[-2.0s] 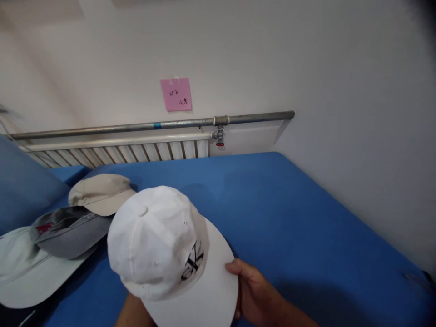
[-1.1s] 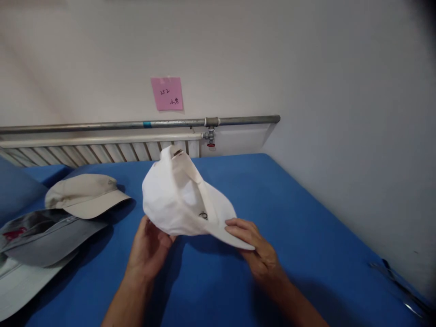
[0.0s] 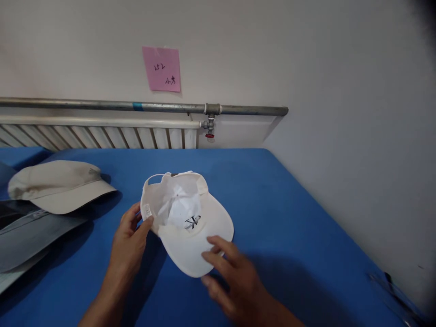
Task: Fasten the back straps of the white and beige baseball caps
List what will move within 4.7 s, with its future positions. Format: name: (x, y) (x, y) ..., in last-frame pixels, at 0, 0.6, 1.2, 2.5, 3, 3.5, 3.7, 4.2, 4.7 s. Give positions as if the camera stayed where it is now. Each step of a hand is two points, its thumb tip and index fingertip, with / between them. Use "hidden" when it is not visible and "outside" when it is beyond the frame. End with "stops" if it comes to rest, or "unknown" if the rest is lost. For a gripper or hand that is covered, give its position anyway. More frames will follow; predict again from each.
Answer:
white CK baseball cap: (187, 221) (192, 224) (193, 224) (191, 228) (190, 228) (191, 229) stops
left hand: (155, 216)/(146, 201) (177, 220)/(171, 214) (176, 211)/(174, 208) (162, 206)/(158, 216) (160, 205)/(158, 215) (168, 210)/(171, 211) (175, 219)/(177, 223) (178, 229)/(177, 237) (169, 218)/(169, 215)
right hand: (210, 273)/(204, 252) (224, 230)/(228, 236) (210, 206)/(210, 211) (210, 208)/(205, 209) (211, 204)/(209, 215) (206, 212)/(203, 215) (203, 221)/(201, 224) (203, 227)/(201, 229) (205, 227)/(202, 230)

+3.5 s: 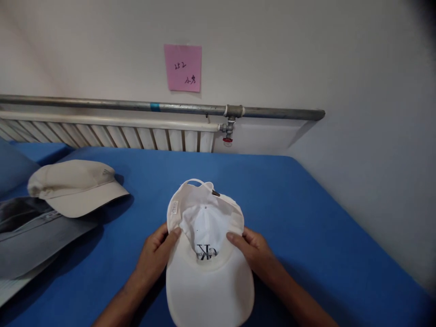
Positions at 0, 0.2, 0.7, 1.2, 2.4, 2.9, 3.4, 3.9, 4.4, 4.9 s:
white CK baseball cap: (207, 252) (206, 254) (205, 256) (206, 255) (211, 253) (225, 260) (228, 269) (229, 269) (230, 264) (216, 259)
left hand: (182, 226)/(184, 225) (190, 238)/(191, 241) (193, 252)/(191, 260) (183, 235)/(181, 230) (196, 271)/(201, 246) (200, 295)/(211, 262) (205, 297)/(214, 264) (206, 298)/(215, 267) (207, 295)/(214, 270) (204, 264)/(199, 239)
right hand: (226, 233)/(221, 234) (222, 244)/(218, 245) (222, 251)/(219, 252) (224, 252)/(219, 254) unknown

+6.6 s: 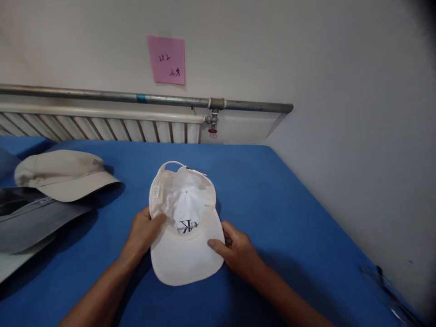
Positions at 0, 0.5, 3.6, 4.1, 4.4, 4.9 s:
white CK baseball cap: (185, 224) (189, 221) (271, 153) stops
left hand: (166, 218)/(166, 215) (160, 203)/(156, 203) unknown
right hand: (210, 240)/(213, 239) (217, 233)/(213, 230) (291, 166)/(288, 166) (289, 167)/(292, 165) (246, 183)/(239, 180) (228, 188)/(224, 191)

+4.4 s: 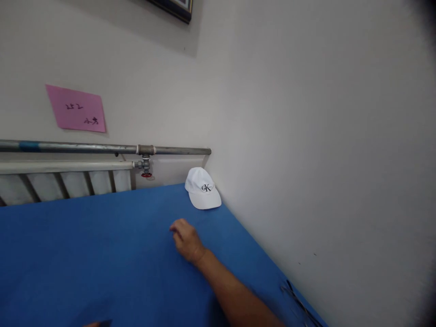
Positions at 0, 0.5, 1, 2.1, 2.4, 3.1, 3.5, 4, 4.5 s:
beige baseball cap: outside outside outside (18, 250) outside outside outside outside outside
right hand: (176, 231)/(168, 231) (154, 248)/(150, 251) (147, 278)/(143, 281) (145, 281)/(139, 285) (150, 277)/(147, 260) outside outside outside unknown

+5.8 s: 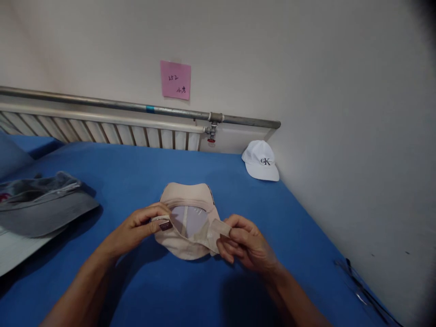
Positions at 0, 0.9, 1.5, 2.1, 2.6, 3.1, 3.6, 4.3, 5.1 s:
beige baseball cap: (188, 220) (192, 226) stops
left hand: (165, 221)/(170, 226) (167, 233)/(165, 244) (170, 236)/(166, 248) (170, 239)/(168, 250) (173, 239)/(169, 250) (178, 237)/(171, 249) (179, 240)/(169, 251) (183, 245)/(173, 258) (186, 244)/(176, 255)
right hand: (232, 228)/(228, 233) (196, 240)/(197, 240) (195, 242)/(196, 242) (191, 244)/(194, 245) (189, 243)/(191, 244) (192, 246)/(193, 248) (192, 247)/(192, 250) (191, 252)/(190, 258) (183, 266)/(179, 242)

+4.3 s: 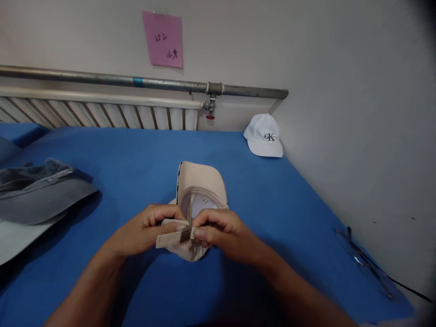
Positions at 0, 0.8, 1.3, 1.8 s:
beige baseball cap: (197, 208) (197, 205) (192, 209) (185, 205)
left hand: (186, 224)/(176, 237) (189, 223)/(179, 234) (184, 219)/(183, 222) (187, 228)/(187, 231)
right hand: (195, 231)/(195, 236) (188, 244)/(181, 222) (197, 225)/(192, 213) (197, 228)/(182, 221)

